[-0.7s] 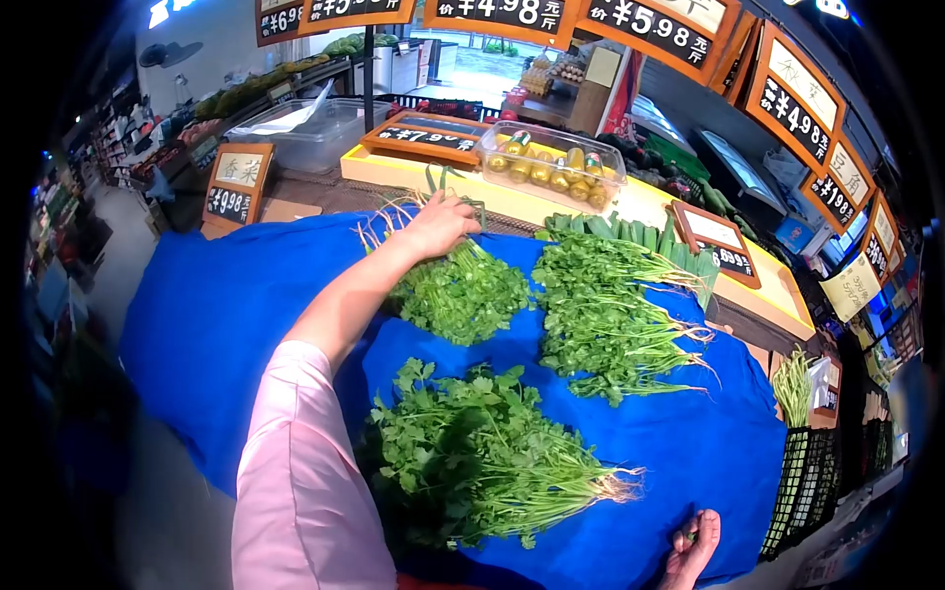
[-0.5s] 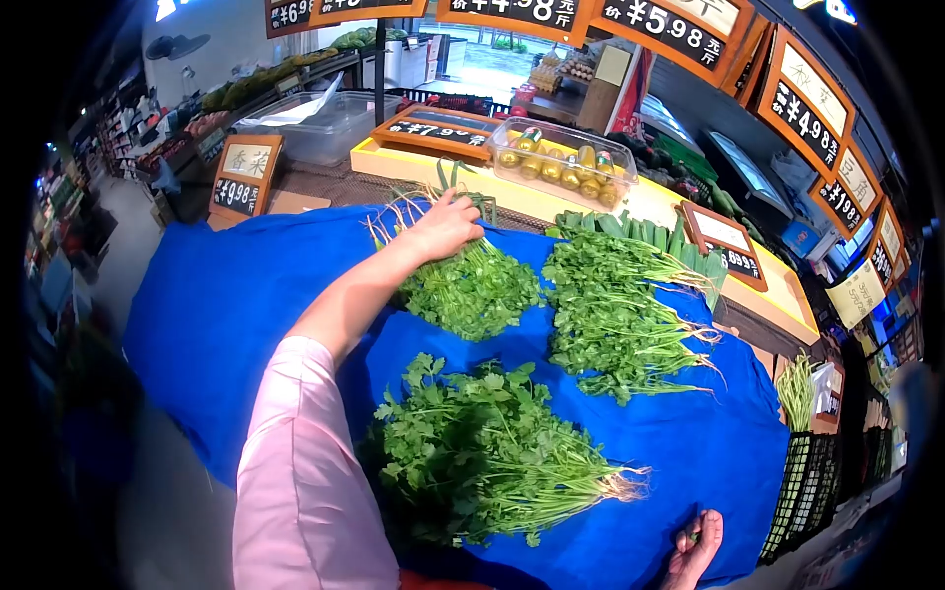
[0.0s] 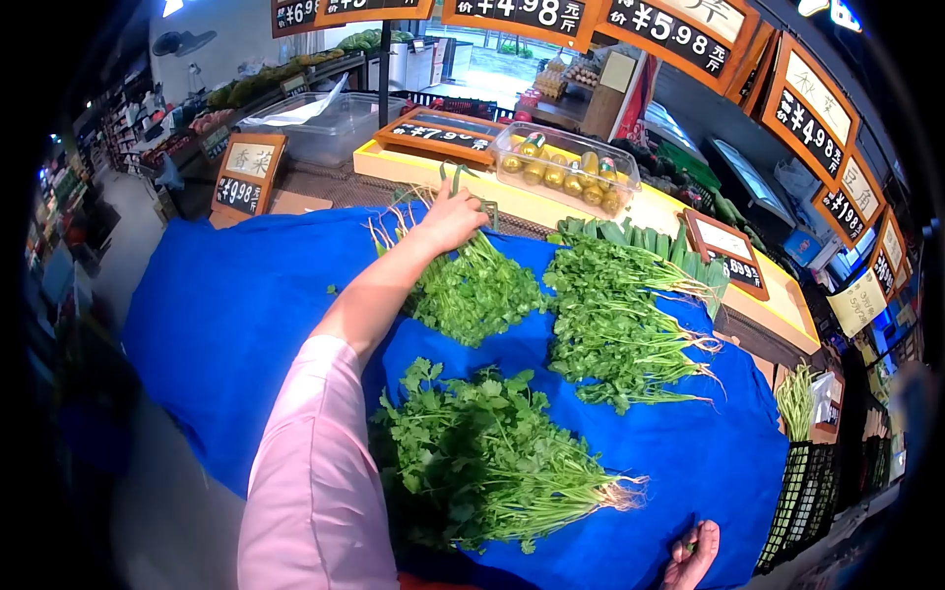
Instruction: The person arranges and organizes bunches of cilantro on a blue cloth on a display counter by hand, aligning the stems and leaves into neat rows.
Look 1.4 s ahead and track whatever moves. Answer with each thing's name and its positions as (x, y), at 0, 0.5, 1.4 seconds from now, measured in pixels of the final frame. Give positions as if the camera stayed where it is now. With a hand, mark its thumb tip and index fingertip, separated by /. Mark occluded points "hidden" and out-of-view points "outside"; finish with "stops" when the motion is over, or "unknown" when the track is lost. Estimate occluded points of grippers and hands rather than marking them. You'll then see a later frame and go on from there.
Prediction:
left hand: (472, 232)/(478, 225) (444, 249)/(455, 244) (506, 261)/(524, 237)

